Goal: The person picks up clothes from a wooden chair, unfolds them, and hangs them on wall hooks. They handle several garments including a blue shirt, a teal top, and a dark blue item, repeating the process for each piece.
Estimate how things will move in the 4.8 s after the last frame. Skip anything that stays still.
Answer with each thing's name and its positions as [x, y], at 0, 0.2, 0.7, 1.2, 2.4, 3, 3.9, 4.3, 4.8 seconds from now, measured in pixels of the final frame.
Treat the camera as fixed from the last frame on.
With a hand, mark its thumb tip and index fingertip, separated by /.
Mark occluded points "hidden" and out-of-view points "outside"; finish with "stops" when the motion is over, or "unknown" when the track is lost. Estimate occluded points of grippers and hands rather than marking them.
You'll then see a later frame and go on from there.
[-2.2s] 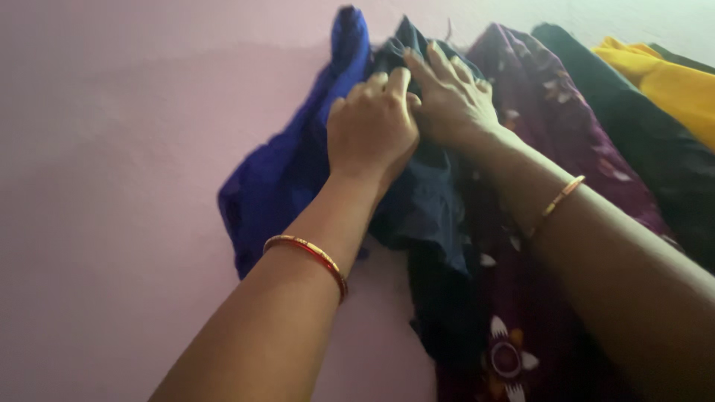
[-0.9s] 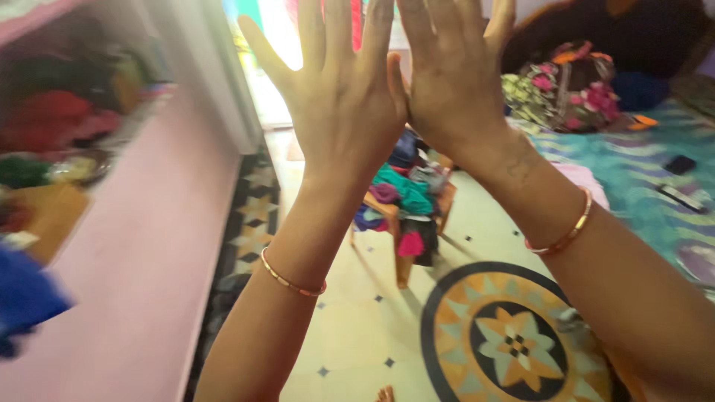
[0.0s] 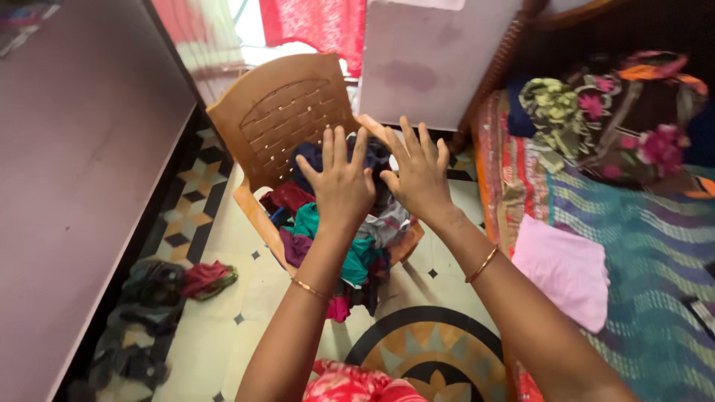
teal shorts with purple stripe: [349, 255] [349, 255] [349, 255] [363, 219] [326, 117] [354, 92] [367, 100] [349, 101] [382, 112]
left hand: [368, 172]/[359, 130] [348, 178]/[334, 148] [331, 200]/[314, 196] [322, 203]/[328, 209] [313, 142]/[304, 140] [361, 116]/[352, 126] [324, 99]/[319, 111] [380, 80]/[376, 97] [364, 107]/[335, 116]
right hand: [383, 176]/[391, 129] [381, 182]/[383, 149] [369, 215]/[367, 209] [368, 219]/[359, 211] [354, 109]/[344, 120] [355, 100]/[339, 115] [366, 95]/[357, 79] [335, 133]/[335, 136] [343, 132]/[337, 128]

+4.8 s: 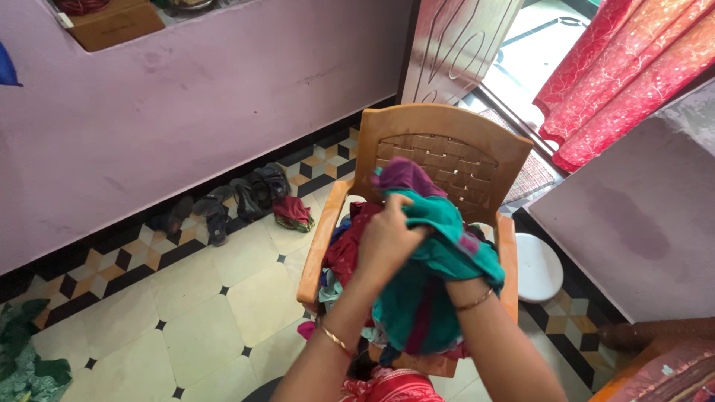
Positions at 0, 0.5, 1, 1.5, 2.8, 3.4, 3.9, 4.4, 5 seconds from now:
teal shorts with purple stripe: [430, 257] [425, 249] [437, 226] [430, 225] [451, 242] [434, 206] [395, 230] [453, 237] [365, 227]
left hand: [436, 228]/[407, 206] [388, 196]/[385, 190] [445, 238]/[407, 206] [410, 180]/[399, 180] [488, 247]/[468, 250] [357, 173]/[350, 175] [446, 193]/[445, 193] [385, 213]/[388, 208] [482, 211]/[466, 215]
right hand: [407, 225]/[407, 215] [400, 227]/[402, 200] [427, 212]/[422, 204] [427, 244]/[421, 234] [461, 177]/[441, 148] [559, 231]/[551, 145] [442, 222]/[454, 175] [486, 184]/[472, 168] [432, 205]/[421, 199]

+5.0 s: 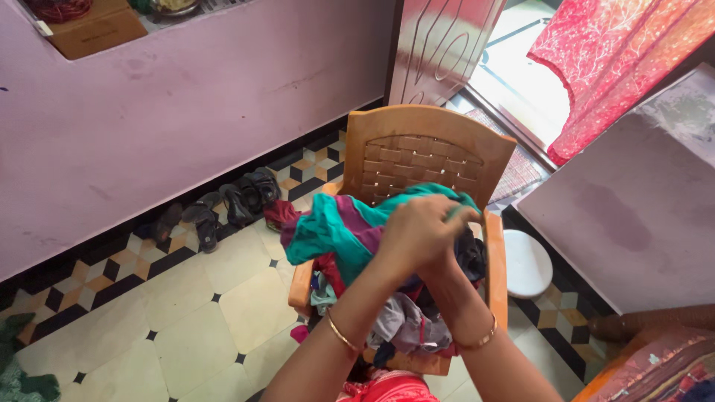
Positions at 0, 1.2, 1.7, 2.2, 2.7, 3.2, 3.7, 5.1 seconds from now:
teal shorts with purple stripe: [357, 229] [431, 236] [415, 164] [407, 157] [421, 178] [436, 115] [381, 217] outside
left hand: [473, 212]/[458, 216] [440, 190]/[433, 186] [279, 138]/[275, 153] [286, 93]/[332, 94] [416, 245]/[414, 202] [336, 141]/[339, 133] [315, 166]/[320, 165] unknown
right hand: [425, 206]/[413, 200] [408, 183]/[398, 173] [524, 160]/[501, 126] [517, 173]/[543, 139] [481, 125]/[467, 108] [514, 142]/[508, 121] [434, 184]/[419, 171] outside

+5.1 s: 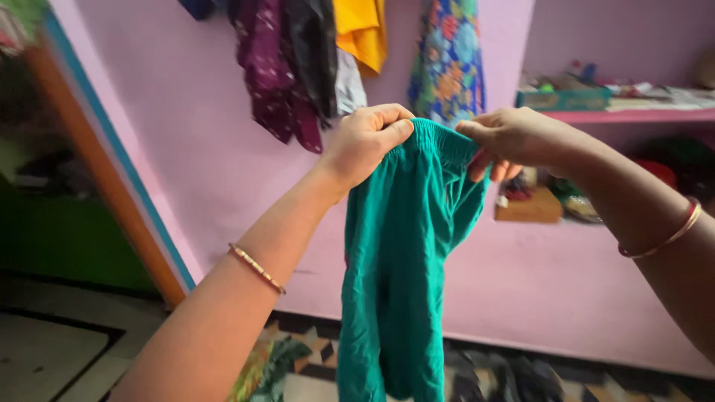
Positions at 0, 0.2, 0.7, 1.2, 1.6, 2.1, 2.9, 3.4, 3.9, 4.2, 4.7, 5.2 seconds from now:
teal shorts with purple stripe: [402, 251] [373, 215] [323, 111] [267, 30] outside outside [275, 1] outside outside outside outside outside
left hand: [411, 125]/[418, 133] [381, 84]/[382, 86] outside outside outside outside outside outside outside outside outside outside
right hand: [459, 123]/[456, 140] [408, 77]/[407, 73] [311, 2]/outside outside outside outside outside outside outside outside outside outside

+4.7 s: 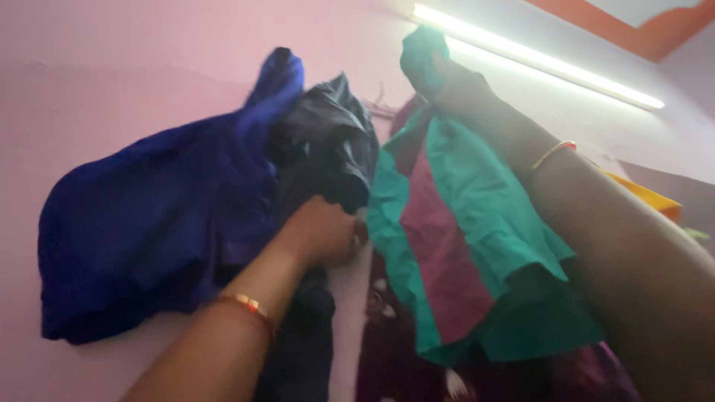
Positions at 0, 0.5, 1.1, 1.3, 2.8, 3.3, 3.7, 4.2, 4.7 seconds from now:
teal shorts with purple stripe: [469, 223] [437, 204] [427, 204] [381, 169] stops
dark slate-grey garment: [326, 151] [345, 114] [376, 75] [404, 70] stops
left hand: [347, 246]/[350, 244] [359, 234]/[350, 228] [366, 134]/[374, 113] [415, 106]/[410, 63] unknown
right hand: [424, 109]/[435, 68] [415, 113]/[421, 82] [398, 116]/[410, 71] [429, 114]/[448, 57] unknown

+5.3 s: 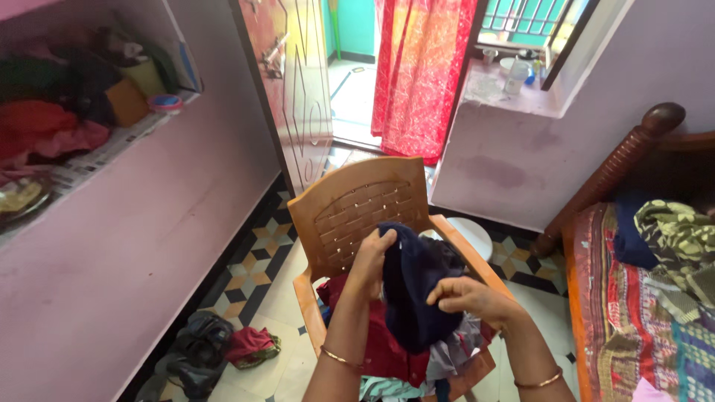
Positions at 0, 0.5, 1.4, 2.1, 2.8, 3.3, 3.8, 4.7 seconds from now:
navy blue shorts: [416, 290] [401, 332] outside hidden hidden hidden outside outside
left hand: [396, 233]/[405, 231] [426, 280]/[425, 264] outside unknown
right hand: [442, 306]/[434, 304] [431, 271]/[407, 258] outside unknown

